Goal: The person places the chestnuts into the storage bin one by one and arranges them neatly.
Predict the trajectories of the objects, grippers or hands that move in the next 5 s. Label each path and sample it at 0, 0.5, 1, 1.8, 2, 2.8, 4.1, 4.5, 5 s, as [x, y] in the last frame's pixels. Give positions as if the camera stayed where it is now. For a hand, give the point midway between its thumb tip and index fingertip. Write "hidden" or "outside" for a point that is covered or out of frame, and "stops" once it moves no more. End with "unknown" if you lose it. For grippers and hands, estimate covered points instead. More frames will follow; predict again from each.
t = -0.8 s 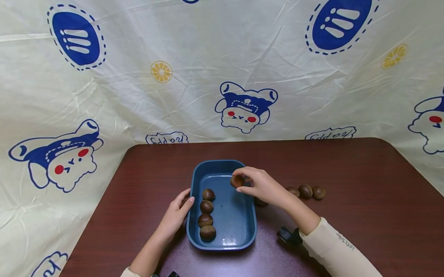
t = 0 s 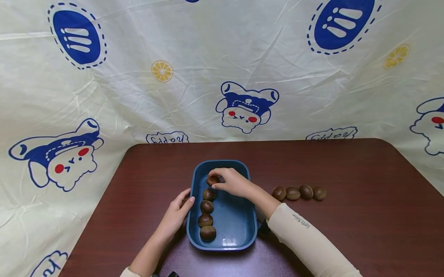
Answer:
brown chestnut: [213, 180] [210, 183] [206, 185] stops
brown chestnut: [320, 194] [320, 194] [320, 194] [320, 194] [320, 194] [320, 194] [320, 193] [319, 192] [320, 185]
right hand: [218, 180] [216, 181] [216, 182] [219, 172] [225, 168] [269, 169] [321, 189] [320, 190] [322, 181]

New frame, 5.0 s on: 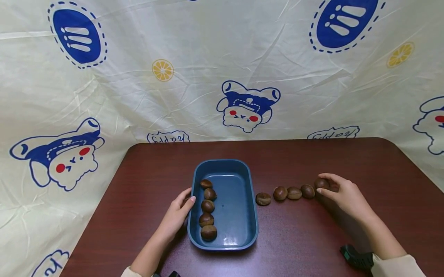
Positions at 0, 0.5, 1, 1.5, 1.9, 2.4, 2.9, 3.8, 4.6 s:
brown chestnut: [322, 185] [298, 178] [253, 193] [226, 216] [224, 227] [226, 230] stops
right hand: [324, 181] [300, 176] [256, 193] [230, 216] [230, 229] [231, 230] [225, 217] [269, 183] [310, 183]

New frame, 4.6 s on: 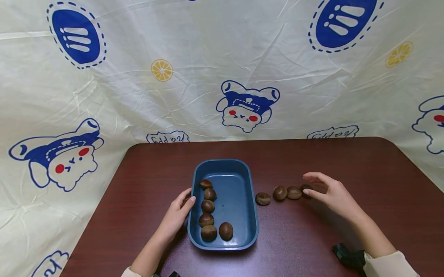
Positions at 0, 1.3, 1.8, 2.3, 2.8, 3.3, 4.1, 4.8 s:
brown chestnut: [307, 191] [300, 180] [269, 182] [235, 194] [226, 207] [225, 213] stops
right hand: [309, 182] [304, 179] [274, 182] [240, 195] [230, 209] [230, 215] [227, 198] [266, 181]

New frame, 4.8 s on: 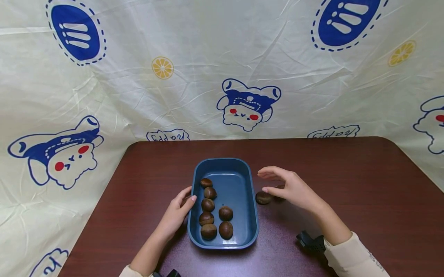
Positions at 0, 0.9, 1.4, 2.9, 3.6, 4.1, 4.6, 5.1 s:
brown chestnut: [294, 192] [294, 192] [295, 191] [261, 177] [227, 190] [225, 198] stops
right hand: [267, 180] [298, 186] [297, 191] [265, 177] [232, 191] [230, 199] [231, 200] [227, 194]

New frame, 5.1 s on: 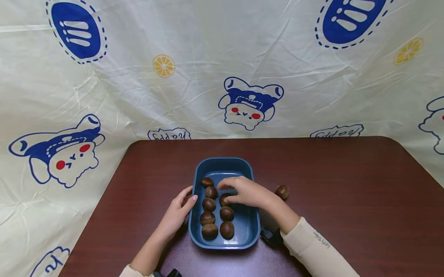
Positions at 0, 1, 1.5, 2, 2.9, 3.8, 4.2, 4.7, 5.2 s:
brown chestnut: [282, 192] [282, 192] [282, 192] [284, 192] [274, 177] [229, 179] [227, 185] [227, 188] [227, 189]
right hand: [228, 194] [276, 177] [285, 187] [286, 192] [276, 178] [232, 181] [231, 186] stops

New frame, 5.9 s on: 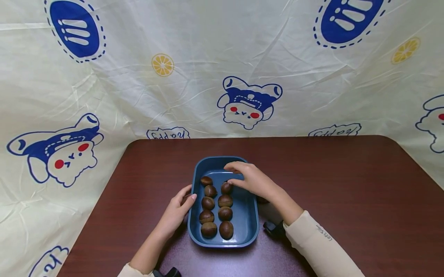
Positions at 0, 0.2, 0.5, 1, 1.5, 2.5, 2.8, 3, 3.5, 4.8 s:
brown chestnut: [262, 200] [262, 200] [262, 200] [263, 195] [264, 195] [249, 167] [233, 169] [227, 170] [224, 174] [224, 179]
right hand: [235, 175] [244, 171] [257, 171] [265, 189] [268, 194] [253, 167] [238, 170] [231, 171] [227, 174] [228, 176]

